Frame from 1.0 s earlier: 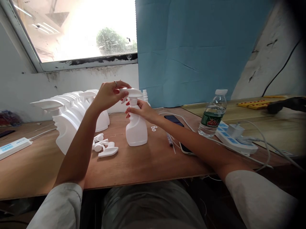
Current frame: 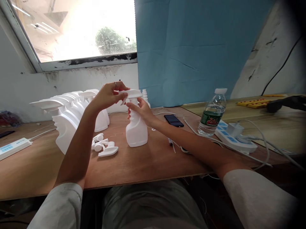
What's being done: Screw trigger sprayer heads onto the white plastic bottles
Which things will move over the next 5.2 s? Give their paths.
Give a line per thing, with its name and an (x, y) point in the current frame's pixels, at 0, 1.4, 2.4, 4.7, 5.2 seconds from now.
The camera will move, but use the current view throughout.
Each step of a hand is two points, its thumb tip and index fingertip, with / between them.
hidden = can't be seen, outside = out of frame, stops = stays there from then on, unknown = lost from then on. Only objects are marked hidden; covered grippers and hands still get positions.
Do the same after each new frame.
white spray bottle with trigger head: (136, 128) (138, 128) (139, 129) (101, 119) (101, 119)
right hand: (129, 103)/(131, 102) (136, 100)/(132, 104) (132, 112)/(129, 110) unknown

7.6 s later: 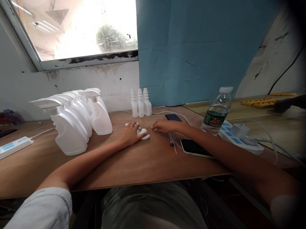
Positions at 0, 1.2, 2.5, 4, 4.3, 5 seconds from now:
white trigger sprayer head: (143, 135) (143, 136) (142, 137) (142, 137) (142, 137) (137, 144)
left hand: (147, 133)/(141, 128) (142, 140)/(140, 134) (107, 121)/(109, 125) unknown

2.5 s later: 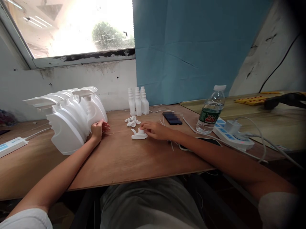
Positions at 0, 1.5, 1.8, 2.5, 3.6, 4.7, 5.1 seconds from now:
white trigger sprayer head: (140, 135) (140, 135) (139, 135) (135, 142) (140, 137) stops
thin white dip tube: hidden hidden hidden hidden hidden (165, 126) (178, 102)
right hand: (145, 132)/(141, 132) (145, 132)/(141, 133) (145, 133)/(140, 131) (142, 141)/(139, 139) (146, 128)/(143, 125) (162, 115)/(159, 116) (156, 110)/(154, 108)

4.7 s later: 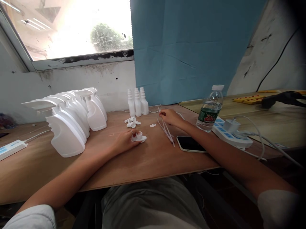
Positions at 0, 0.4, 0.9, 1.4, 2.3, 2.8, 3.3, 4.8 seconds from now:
white trigger sprayer head: (139, 137) (141, 138) (141, 138) (142, 138) (141, 139) (141, 137) (143, 127) (183, 85)
thin white dip tube: (165, 126) (177, 102) (132, 97) (133, 106) (133, 107) (132, 109) (151, 108) (155, 98)
left hand: (140, 141)/(139, 134) (143, 143)/(142, 133) (143, 142)/(141, 137) (143, 143)/(138, 140) (143, 143)/(138, 140) (143, 142)/(138, 132) (131, 119)/(130, 121) (122, 105)/(127, 99)
right hand: (161, 115)/(159, 117) (155, 111)/(154, 109) (138, 112)/(142, 117) (136, 113)/(145, 122) (135, 114)/(141, 125) (139, 116)/(139, 115) (150, 124)/(144, 123) (176, 91)/(178, 88)

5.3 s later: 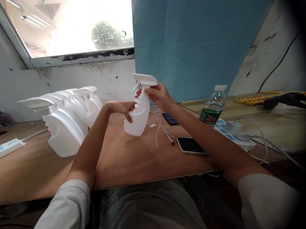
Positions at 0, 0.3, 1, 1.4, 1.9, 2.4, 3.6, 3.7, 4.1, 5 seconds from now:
white plastic bottle: (137, 117) (136, 121) (136, 123) (136, 123) (136, 123) (136, 124) (138, 125) (137, 126) (114, 125) (92, 119)
white trigger sprayer head: (145, 81) (132, 89) (133, 87) (133, 90) (134, 91) (134, 90) (135, 91) (134, 91) (105, 93) (90, 94)
left hand: (133, 122)/(138, 113) (132, 115)/(131, 109) (130, 87)/(133, 84) (132, 90)/(134, 87) (132, 90)/(133, 89) (133, 90)/(134, 89) (128, 84)/(132, 83) (124, 83)/(127, 82) (102, 76)/(106, 76) (106, 83)/(109, 84)
right hand: (144, 88)/(144, 87) (133, 95)/(134, 95) (133, 93)/(129, 96) (132, 97)/(132, 96) (133, 97)/(132, 97) (131, 98)/(132, 96) (132, 105)/(132, 102) (132, 106)/(130, 103) (105, 108)/(105, 105) (95, 134)/(104, 127)

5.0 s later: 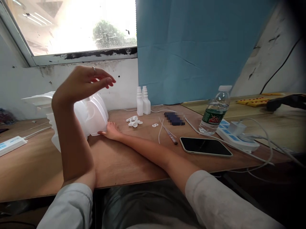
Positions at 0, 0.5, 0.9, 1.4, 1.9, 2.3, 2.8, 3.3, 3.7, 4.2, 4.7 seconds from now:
white trigger sprayer head: (94, 92) (85, 92) stops
white trigger sprayer head: (135, 123) (136, 123) (139, 127) (147, 132) stops
thin white dip tube: (160, 132) (160, 132) (160, 132) (160, 132) (160, 132) (160, 132) (160, 132) (160, 132) (161, 132) (156, 128) (161, 95)
small white gasket ring: (156, 125) (153, 125) (150, 125) (147, 126) (146, 128) hidden hidden hidden hidden hidden hidden
left hand: (112, 82)/(114, 83) (137, 126)/(139, 120) (139, 129)/(140, 125) (145, 133)/(145, 125) (146, 133)/(144, 129) (146, 136)/(144, 130) (146, 137)/(144, 131) (145, 136)/(144, 130) (144, 135)/(145, 129) (144, 137)/(148, 130) (146, 138)/(144, 135)
right hand: (98, 133)/(107, 126) (147, 125)/(148, 128) unknown

